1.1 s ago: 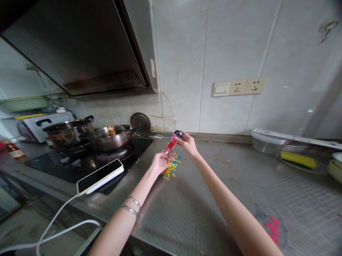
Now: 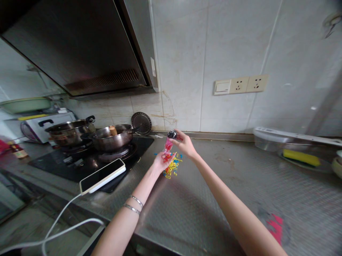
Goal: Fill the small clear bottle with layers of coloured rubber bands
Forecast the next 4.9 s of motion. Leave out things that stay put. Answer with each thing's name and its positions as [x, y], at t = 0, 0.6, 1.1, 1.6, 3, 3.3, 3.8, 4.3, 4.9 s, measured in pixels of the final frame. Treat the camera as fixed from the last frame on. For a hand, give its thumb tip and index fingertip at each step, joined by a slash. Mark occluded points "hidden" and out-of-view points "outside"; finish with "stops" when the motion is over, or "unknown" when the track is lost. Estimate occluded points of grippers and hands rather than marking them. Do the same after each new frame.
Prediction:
left hand: [166, 153]/[168, 150] [166, 152]/[167, 151] [171, 153]/[171, 147] [175, 152]/[171, 150] [171, 154]/[173, 148] [169, 151]/[171, 148] [167, 153]/[167, 147] [163, 153]/[165, 150] [166, 150]/[167, 147]
right hand: [170, 140]/[171, 129] [171, 140]/[173, 130] [171, 142]/[173, 132] [172, 141]/[174, 133] [174, 137]/[176, 132] [179, 135]/[181, 129] [176, 137]/[178, 129] [172, 139]/[174, 130] [172, 140]/[174, 130]

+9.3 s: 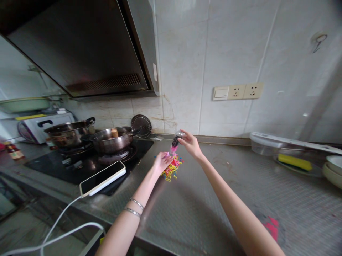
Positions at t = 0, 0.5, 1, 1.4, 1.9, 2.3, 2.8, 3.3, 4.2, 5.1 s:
left hand: [166, 154]/[167, 154] [166, 155]/[168, 153] [169, 153]/[169, 153] [166, 154]/[167, 149] [174, 159]/[175, 149] [169, 152]/[169, 152] [167, 154]/[167, 153] [167, 153]/[168, 151] [171, 152]/[171, 152] [169, 154]/[170, 153]
right hand: [179, 140]/[180, 131] [173, 144]/[173, 133] [181, 137]/[184, 131] [186, 136]/[188, 132] [179, 139]/[179, 133] [184, 137]/[186, 130] [173, 143]/[173, 132] [178, 139]/[180, 131] [183, 138]/[185, 131] [176, 141]/[177, 131]

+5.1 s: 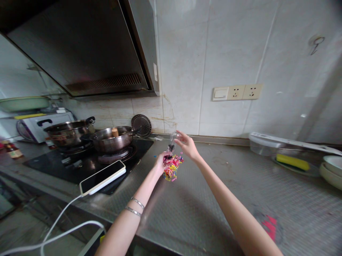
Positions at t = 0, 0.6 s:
left hand: [169, 154]/[170, 153] [170, 158]/[171, 146]
right hand: [176, 140]/[176, 131] [186, 135]/[188, 132]

